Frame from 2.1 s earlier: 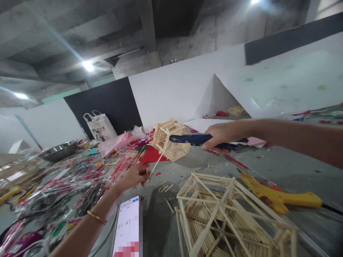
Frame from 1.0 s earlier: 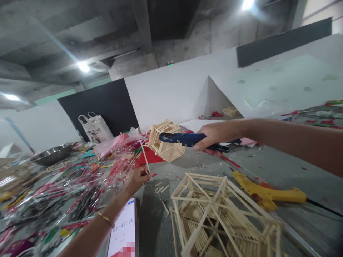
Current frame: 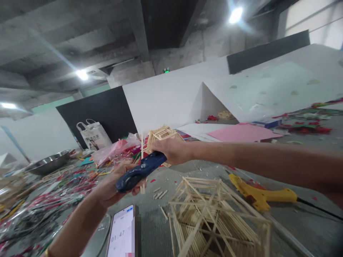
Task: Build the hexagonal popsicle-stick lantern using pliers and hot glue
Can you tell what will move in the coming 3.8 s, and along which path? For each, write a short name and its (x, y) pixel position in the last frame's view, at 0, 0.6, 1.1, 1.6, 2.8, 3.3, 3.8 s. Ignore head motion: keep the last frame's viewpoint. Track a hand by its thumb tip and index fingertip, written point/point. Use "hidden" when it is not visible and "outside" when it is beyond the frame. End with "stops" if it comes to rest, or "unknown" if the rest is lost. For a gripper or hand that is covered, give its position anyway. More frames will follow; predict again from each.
blue pliers: (143, 170) (143, 137) (151, 139) (161, 145) (170, 149) (180, 160) (168, 158)
long wooden stick: (143, 156) (137, 170) (147, 150) hidden (142, 167) (141, 162) (134, 159)
left hand: (143, 180)/(142, 178) (143, 171)/(144, 169) (154, 166)/(149, 172) unknown
right hand: (161, 159)/(155, 158) (150, 156)/(152, 154) (142, 152)/(144, 154) (157, 157)/(158, 159) (171, 162)/(175, 163) (183, 171)/(188, 169) (172, 172)/(174, 170)

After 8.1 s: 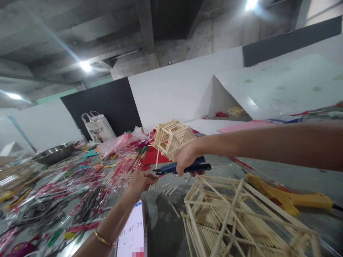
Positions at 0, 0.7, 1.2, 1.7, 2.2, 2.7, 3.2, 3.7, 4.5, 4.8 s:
blue pliers: (180, 168) (171, 173) (174, 175) (186, 149) (195, 144) (195, 145) (198, 146) (194, 149) (189, 149) (191, 148)
long wooden stick: (157, 160) (154, 167) (162, 170) (172, 173) (179, 171) (165, 170) (154, 169) stops
left hand: (159, 179)/(154, 184) (153, 188)/(151, 190) unknown
right hand: (181, 177)/(185, 175) (173, 189)/(179, 178) (177, 191)/(184, 178) (187, 156)/(197, 157) (196, 154)/(203, 156) (197, 155)/(204, 157) (201, 158)/(208, 158) (198, 163)/(206, 162) (191, 164)/(201, 163) (193, 163)/(198, 159)

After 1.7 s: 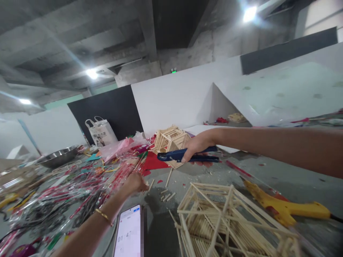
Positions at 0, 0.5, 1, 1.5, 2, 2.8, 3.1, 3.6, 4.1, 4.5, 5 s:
blue pliers: (183, 155) (190, 150) (189, 151) (192, 152) (189, 154) (184, 154) (186, 154) (190, 159) (181, 170) (178, 173) (177, 175)
long wooden stick: (169, 178) (176, 176) (162, 174) (153, 173) (154, 173) (155, 176) (154, 175) (151, 171) (145, 171) (147, 171) (150, 171)
left hand: (149, 186)/(143, 187) (167, 186)/(167, 184) (155, 192)/(151, 194) (156, 183)/(155, 185) (156, 186)/(156, 188) (158, 187)/(157, 187) (158, 186)/(157, 187) (157, 184)/(155, 188) (154, 187)/(154, 188) (157, 189)/(155, 188) (158, 190)/(154, 189)
right hand: (184, 162)/(193, 163) (191, 159)/(198, 161) (191, 161)/(198, 162) (194, 164)/(201, 164) (191, 168)/(200, 167) (185, 169)/(194, 168) (186, 168)/(193, 164) (193, 172)/(204, 171) (182, 183)/(196, 180) (178, 186)/(190, 181) (178, 186)/(189, 183)

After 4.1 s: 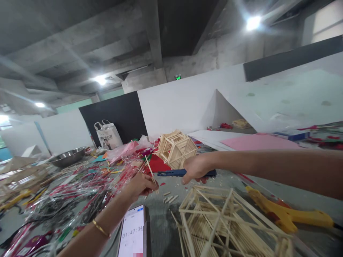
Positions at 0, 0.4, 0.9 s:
right hand: (184, 185)/(197, 183) (180, 188)/(192, 183) (180, 188)/(190, 186)

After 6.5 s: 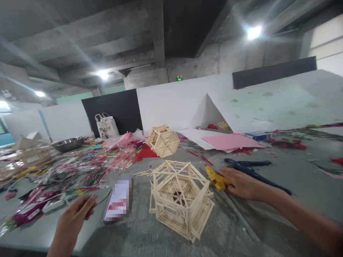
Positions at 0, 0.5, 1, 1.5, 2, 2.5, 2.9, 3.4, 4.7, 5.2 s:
bunch of short cut sticks: (147, 173) (147, 173) (147, 173) (147, 173) (147, 173) (147, 173) (147, 173) (149, 172) (137, 167) (137, 169)
right hand: (229, 185)/(217, 174) (230, 185)/(216, 173) (225, 179)/(219, 173) (226, 180)/(220, 178) (219, 173)/(217, 171) (219, 175)/(218, 173) (220, 176)/(219, 176) unknown

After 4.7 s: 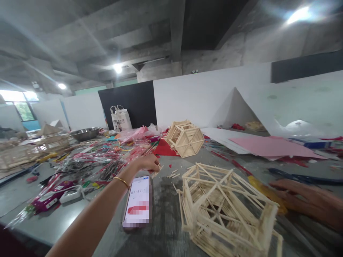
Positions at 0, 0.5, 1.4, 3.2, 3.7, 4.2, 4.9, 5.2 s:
short wooden stick piece: (175, 188) (175, 188) (175, 188) (175, 188) (175, 188) (177, 190) (173, 176) (170, 174)
left hand: (157, 171)/(156, 171) (155, 172)/(155, 173) (169, 171)/(170, 172) (175, 168)/(173, 171) (175, 177)/(176, 176) (174, 187)/(177, 187) (171, 176)/(172, 178) (172, 169)/(171, 172)

